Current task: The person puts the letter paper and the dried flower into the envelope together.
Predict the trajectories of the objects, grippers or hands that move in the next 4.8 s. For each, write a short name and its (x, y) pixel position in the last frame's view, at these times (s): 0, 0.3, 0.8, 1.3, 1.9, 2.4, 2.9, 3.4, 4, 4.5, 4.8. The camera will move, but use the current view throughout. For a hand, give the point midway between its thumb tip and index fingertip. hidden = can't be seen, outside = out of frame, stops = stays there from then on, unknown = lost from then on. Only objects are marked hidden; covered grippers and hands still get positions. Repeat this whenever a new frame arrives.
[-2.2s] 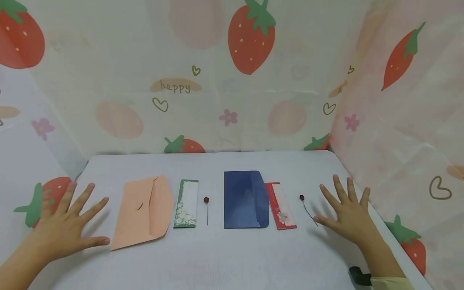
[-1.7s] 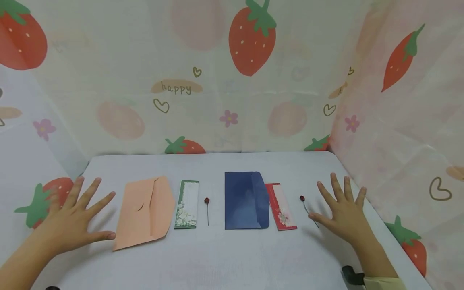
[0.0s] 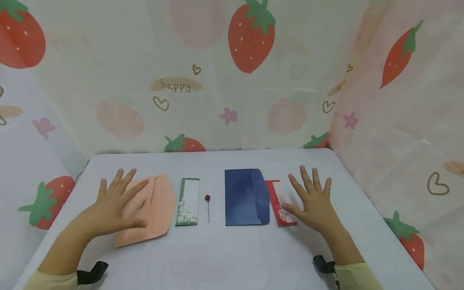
left hand: (151, 197) (153, 198) (160, 196) (159, 199) (157, 203) unknown
right hand: (279, 188) (269, 187) (254, 186) (235, 188) (211, 194) (192, 196) (177, 198) (167, 203) (165, 207) (166, 211) (166, 212)

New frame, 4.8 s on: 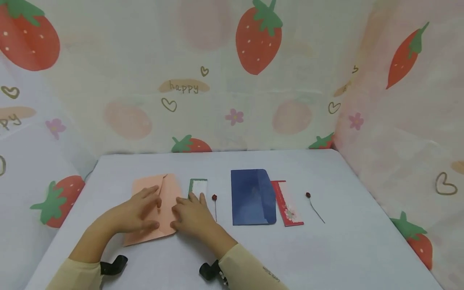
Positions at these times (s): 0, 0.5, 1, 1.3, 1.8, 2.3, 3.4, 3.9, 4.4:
right hand: (174, 211) (175, 216) (185, 205) (192, 199) (198, 204) (201, 210) (202, 200) (203, 198) (199, 200)

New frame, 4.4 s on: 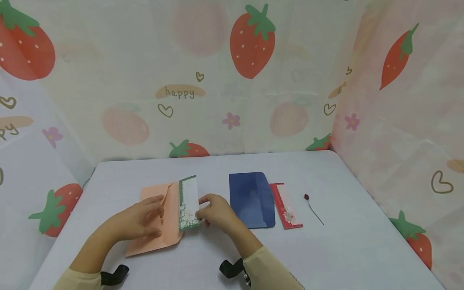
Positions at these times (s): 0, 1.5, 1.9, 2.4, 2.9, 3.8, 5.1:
green floral letter paper: (188, 203) (181, 211) (178, 211) (176, 212) (174, 214) (170, 212) hidden
right hand: (197, 205) (190, 205) (187, 206) (185, 205) (182, 204) (173, 204) (178, 208)

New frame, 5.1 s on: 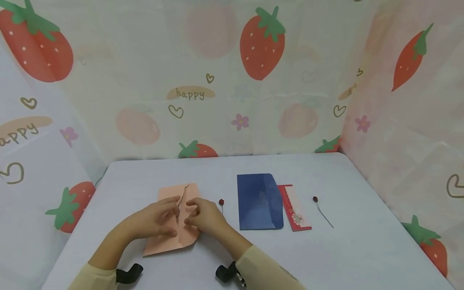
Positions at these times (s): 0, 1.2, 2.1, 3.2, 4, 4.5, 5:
dried red rose: (222, 209) (222, 209) (222, 209) (225, 209) (221, 202) (204, 205) (190, 207)
right hand: (187, 207) (203, 197) (217, 194) (219, 198) (216, 191) (206, 193) (196, 198)

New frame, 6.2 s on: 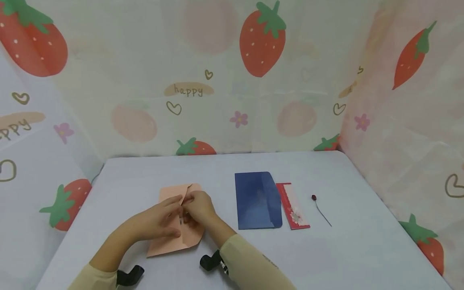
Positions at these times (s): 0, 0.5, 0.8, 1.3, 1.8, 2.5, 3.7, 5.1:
left hand: (182, 219) (181, 220) (181, 220) (183, 220) (184, 221) (189, 218) (207, 214) (256, 214)
right hand: (183, 201) (183, 202) (182, 202) (184, 201) (193, 203) (200, 204) (238, 201) (268, 201)

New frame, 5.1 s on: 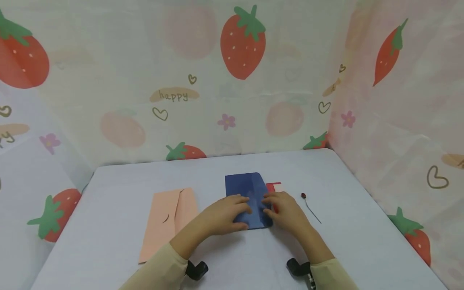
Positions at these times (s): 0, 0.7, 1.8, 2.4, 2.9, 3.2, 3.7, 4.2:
left hand: (245, 215) (249, 207) (250, 205) (246, 203) stops
right hand: (258, 202) (258, 209) (258, 210) (258, 209) (260, 204) (270, 197) (280, 196) (281, 201)

